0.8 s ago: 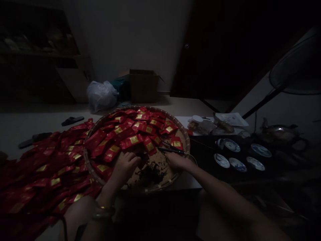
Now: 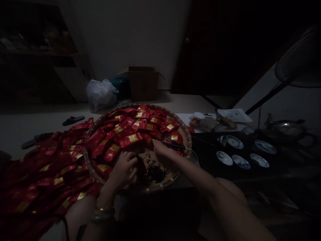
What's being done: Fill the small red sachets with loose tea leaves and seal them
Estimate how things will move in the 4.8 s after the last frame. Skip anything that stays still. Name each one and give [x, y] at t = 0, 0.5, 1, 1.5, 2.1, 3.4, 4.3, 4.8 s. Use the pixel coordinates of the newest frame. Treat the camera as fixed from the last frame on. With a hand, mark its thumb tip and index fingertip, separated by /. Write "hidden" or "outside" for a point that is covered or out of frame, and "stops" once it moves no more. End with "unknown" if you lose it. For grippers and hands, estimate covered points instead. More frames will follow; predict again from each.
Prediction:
open red sachet: [141, 168] [139, 167] [140, 169] [141, 171] [140, 171] [130, 162] [142, 169] [143, 172]
left hand: [134, 165]/[137, 167] [133, 162]/[136, 162] [134, 162]/[139, 164] [135, 163]/[142, 163] [138, 163]/[140, 164] [124, 160]/[127, 158] [138, 163]/[141, 163] [138, 164]/[142, 165]
right hand: [154, 149]/[149, 146] [159, 170]/[151, 164] [159, 181]/[144, 175] [160, 173]/[154, 171] [142, 159]/[137, 155] [145, 165]/[137, 165] [165, 177]/[159, 179] [142, 154]/[137, 151]

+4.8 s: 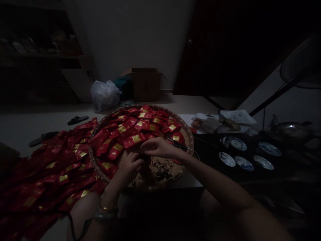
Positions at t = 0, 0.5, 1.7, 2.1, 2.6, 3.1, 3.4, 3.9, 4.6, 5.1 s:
open red sachet: [146, 170] [148, 171] [144, 168] [141, 173] [144, 171] [139, 163] [146, 168] [148, 168] [145, 168] [145, 167]
red sachet with gold label: [133, 141] [133, 141] [133, 141] [133, 141] [133, 141] [133, 141] [133, 141] [124, 141] [124, 149] [124, 149]
left hand: [141, 163]/[145, 163] [140, 163]/[144, 164] [151, 171]/[153, 158] [148, 172]/[152, 165] [148, 162]/[150, 157] [144, 166]/[145, 155] [147, 161]/[152, 158] [150, 165]/[154, 159] [149, 169]/[152, 161] [150, 171]/[153, 161]
right hand: [145, 152]/[140, 149] [147, 165]/[149, 164] [141, 170]/[144, 170] [158, 144]/[159, 149] [142, 158]/[143, 159] [147, 157]/[144, 154] [147, 147]/[149, 138] [130, 150]/[132, 144] [147, 143]/[148, 137] unknown

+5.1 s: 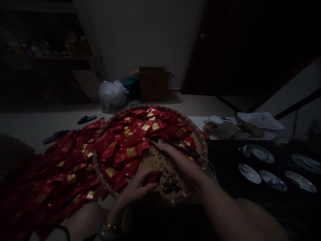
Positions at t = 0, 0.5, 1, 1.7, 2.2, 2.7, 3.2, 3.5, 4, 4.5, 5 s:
open red sachet: [151, 179] [152, 178] [148, 176] [148, 178] [151, 179] [147, 174] [149, 178] [150, 179] [151, 180] [154, 182] [156, 183]
left hand: [157, 184]/[160, 172] [158, 183]/[161, 170] [145, 179]/[151, 164] [144, 170]/[152, 166] [144, 171]/[151, 164] [140, 167]/[146, 164] [147, 173]/[149, 175] [147, 173]/[151, 172] [148, 173]/[152, 171] [148, 174]/[153, 172] [149, 175]/[154, 175]

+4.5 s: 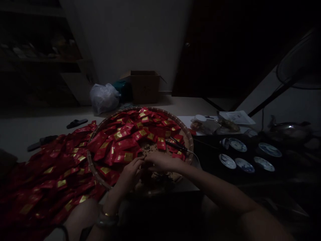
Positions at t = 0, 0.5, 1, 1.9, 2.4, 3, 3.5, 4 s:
open red sachet: [146, 174] [148, 175] [151, 173] [146, 173] [147, 168] [153, 173] [152, 171] [148, 171]
left hand: [141, 168]/[146, 166] [142, 169]/[147, 169] [144, 167]/[147, 164] [153, 165]/[150, 162] [154, 171]/[151, 160] [157, 184]/[156, 164] [156, 180]/[153, 161] [153, 172]/[149, 155]
right hand: [149, 169]/[146, 168] [154, 165]/[152, 158] [151, 166]/[149, 162] [145, 157]/[146, 157] [149, 150]/[148, 154] [159, 175]/[158, 173] [162, 161]/[162, 165] [157, 174]/[148, 165]

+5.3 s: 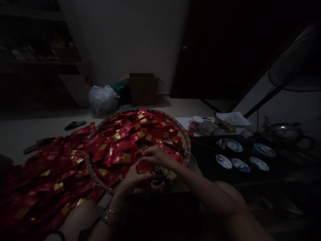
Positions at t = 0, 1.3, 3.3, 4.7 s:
open red sachet: [144, 170] [144, 168] [138, 169] hidden
black handheld heat sealer: [174, 147] [152, 155] [179, 148] [179, 148]
left hand: [153, 176]/[149, 166] [152, 171]/[148, 163] [138, 157]/[138, 157] [146, 150]/[145, 144]
right hand: [138, 159]/[142, 160] [150, 160]/[145, 155] [149, 154]/[148, 145] [147, 141]/[149, 135]

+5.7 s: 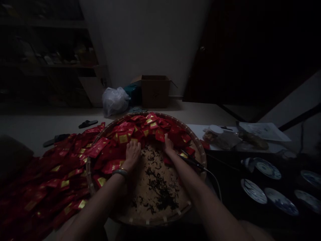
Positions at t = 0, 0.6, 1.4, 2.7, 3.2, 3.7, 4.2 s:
left hand: [138, 149]/[139, 145] [138, 145]/[139, 142] [134, 168]/[135, 163] [134, 168]/[136, 159] [132, 166]/[133, 155] [143, 162]/[148, 155] [152, 189]/[163, 182]
right hand: [162, 138]/[164, 137] [172, 132]/[175, 131] [148, 148]/[146, 146] [133, 159]/[129, 155] [145, 153]/[143, 147] [161, 173]/[152, 169] [179, 176]/[176, 170]

